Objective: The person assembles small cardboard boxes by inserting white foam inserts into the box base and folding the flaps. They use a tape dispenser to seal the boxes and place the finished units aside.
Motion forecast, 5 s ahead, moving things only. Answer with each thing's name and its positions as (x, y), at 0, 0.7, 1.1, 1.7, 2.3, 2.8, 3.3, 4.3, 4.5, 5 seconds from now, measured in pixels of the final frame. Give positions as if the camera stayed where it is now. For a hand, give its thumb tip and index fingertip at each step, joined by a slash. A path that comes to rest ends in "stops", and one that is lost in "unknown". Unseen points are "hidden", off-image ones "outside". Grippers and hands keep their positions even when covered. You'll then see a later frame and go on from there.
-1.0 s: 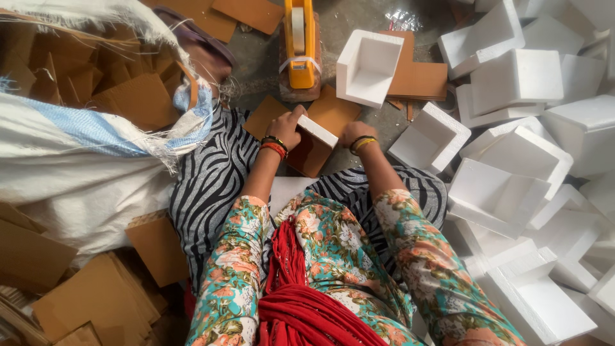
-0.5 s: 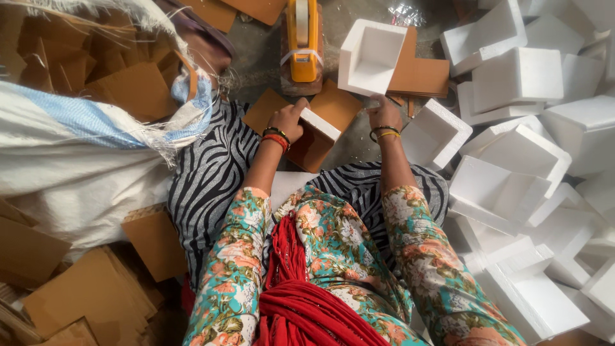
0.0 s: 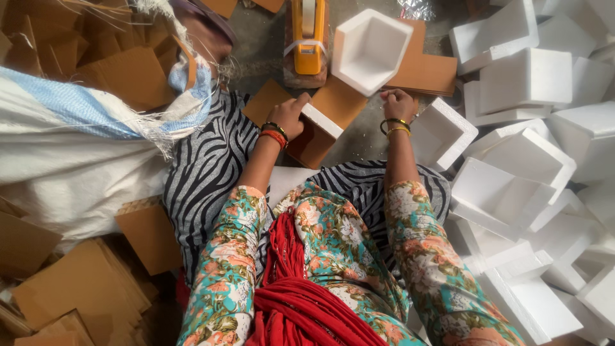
foam corner with brown cardboard lining: (317, 134) (315, 134) (315, 135) (313, 135) (287, 117) (289, 116) (299, 119) (299, 117) (304, 126) (289, 105)
white foam corner piece: (370, 51) (371, 55) (369, 38) (364, 6) stops
left hand: (297, 119)/(306, 100) (299, 119)/(307, 102) (298, 120)/(308, 101) (291, 125)/(294, 108) (263, 111)/(262, 92) (266, 109)/(265, 90) (280, 108)/(280, 86) (281, 105)/(289, 87) (281, 116)/(293, 101) (264, 117)/(255, 103)
right hand: (390, 95)/(383, 95) (367, 112)/(363, 98) (368, 92)/(368, 94) (372, 102)/(369, 92) (361, 110)/(370, 98) (356, 98)/(352, 95) (311, 43)/(320, 47) (318, 78)/(320, 80) (318, 99)/(317, 101) (323, 115)/(329, 109)

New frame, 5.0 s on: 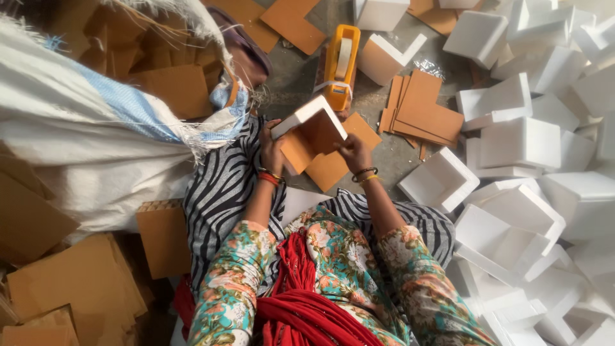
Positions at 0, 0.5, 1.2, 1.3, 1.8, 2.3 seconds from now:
foam corner with brown cardboard lining: (308, 133) (324, 142) (328, 142) stops
left hand: (286, 139)/(280, 125) (323, 135)/(330, 118) (324, 136)/(331, 120) stops
right hand: (337, 146)/(342, 141) (337, 139)/(344, 116) (343, 77)/(354, 72) (349, 102)/(359, 96) (337, 148)/(350, 128) (344, 108)/(346, 107)

